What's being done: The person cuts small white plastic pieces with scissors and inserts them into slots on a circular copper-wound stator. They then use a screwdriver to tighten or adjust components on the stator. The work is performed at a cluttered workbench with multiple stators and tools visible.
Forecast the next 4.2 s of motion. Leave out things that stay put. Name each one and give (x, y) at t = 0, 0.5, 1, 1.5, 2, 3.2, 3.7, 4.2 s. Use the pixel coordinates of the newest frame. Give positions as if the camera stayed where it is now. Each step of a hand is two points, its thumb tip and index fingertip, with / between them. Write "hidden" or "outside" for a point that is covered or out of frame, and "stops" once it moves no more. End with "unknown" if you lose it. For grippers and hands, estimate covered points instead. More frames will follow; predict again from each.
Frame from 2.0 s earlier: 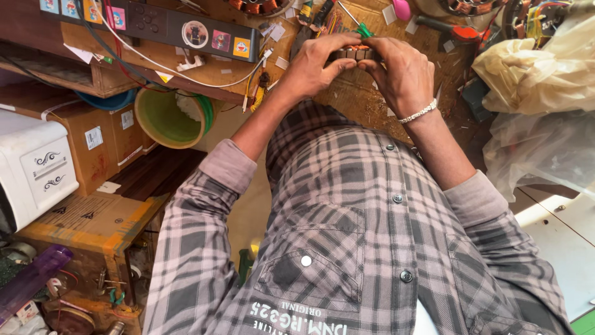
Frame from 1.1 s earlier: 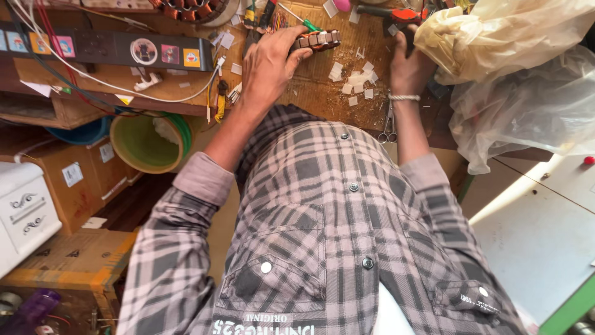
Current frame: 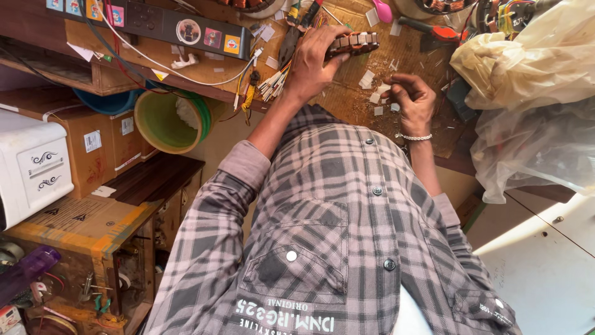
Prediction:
small white plastic piece: hidden (410, 73) (382, 48) (357, 31) (355, 37) (345, 43) (347, 43) (342, 40)
left hand: (345, 57)/(346, 31) (350, 51)/(346, 24) (348, 44)/(353, 15) (348, 41)/(353, 13) (348, 44)/(357, 17) (342, 50)/(341, 31) (347, 48)/(344, 29) (341, 45)/(341, 26)
right hand: (394, 86)/(395, 78) (409, 73)/(414, 68) (382, 53)/(385, 47) (367, 29)/(368, 28) (366, 36)/(365, 36) (358, 45)/(355, 43) (358, 47)/(351, 44) (353, 49)/(347, 41)

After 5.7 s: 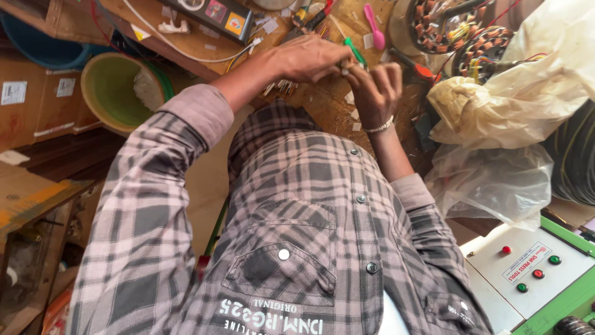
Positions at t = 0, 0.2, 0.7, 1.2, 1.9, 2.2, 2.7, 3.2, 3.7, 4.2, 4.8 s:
circular copper-wound stator: (342, 65) (343, 69) (349, 67) (345, 67) (345, 72) (346, 73) (345, 68) (347, 78) (347, 67) (342, 62) (333, 76)
left hand: (340, 72)/(350, 57) (340, 85)/(348, 62) (346, 77)/(344, 51) (344, 77)/(339, 56) (345, 81)/(341, 61) (347, 79)/(342, 62) (346, 77)/(347, 51) (344, 84)/(350, 64) (338, 79)/(346, 52) (341, 73)/(341, 51) (331, 115)/(345, 93)
right hand: (348, 71)/(353, 64) (351, 76)/(362, 58) (348, 76)/(359, 55) (345, 76)/(356, 57) (348, 82)/(355, 60) (348, 81)/(356, 62) (347, 76)/(360, 56) (350, 85)/(357, 65) (348, 88)/(364, 51) (351, 89)/(378, 52) (347, 97)/(345, 85)

